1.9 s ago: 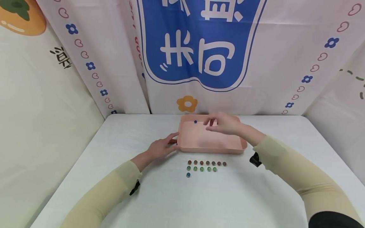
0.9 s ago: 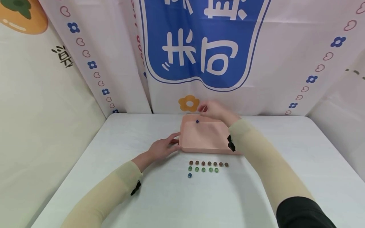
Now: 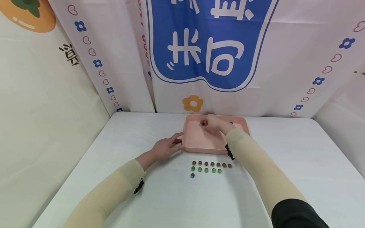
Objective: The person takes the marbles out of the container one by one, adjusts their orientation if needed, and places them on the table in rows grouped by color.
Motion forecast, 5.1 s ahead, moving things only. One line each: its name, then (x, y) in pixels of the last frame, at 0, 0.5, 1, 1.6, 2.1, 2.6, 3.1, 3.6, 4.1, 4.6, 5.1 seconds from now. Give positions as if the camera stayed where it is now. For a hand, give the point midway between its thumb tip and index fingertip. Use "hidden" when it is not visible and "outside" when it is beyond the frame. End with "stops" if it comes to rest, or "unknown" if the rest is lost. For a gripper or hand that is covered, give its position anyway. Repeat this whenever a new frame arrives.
blue glass marble: (202, 123) (205, 126) (208, 122) (209, 127) (213, 135) (214, 147) (207, 164) (201, 173) stops
right hand: (197, 125) (202, 127) (202, 123) (203, 128) (206, 136) (207, 149) (201, 164) (195, 174) (194, 177) (195, 177) (200, 168)

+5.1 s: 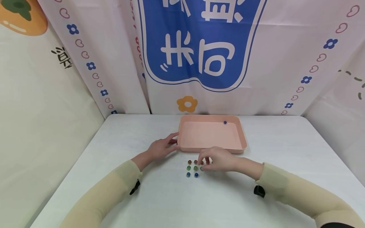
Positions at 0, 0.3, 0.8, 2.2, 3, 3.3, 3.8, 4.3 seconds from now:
right hand: (195, 167) (200, 159) (211, 140) (221, 118) (221, 125) (221, 126) (222, 124) (219, 120)

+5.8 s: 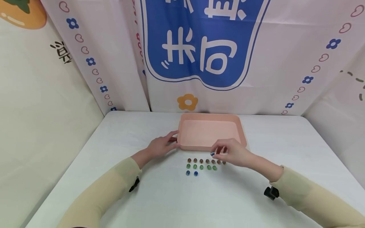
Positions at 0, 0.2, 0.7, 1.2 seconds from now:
blue glass marble: (213, 154) (208, 161) (203, 171) (203, 173)
right hand: (206, 155) (203, 162) (198, 171) (197, 174)

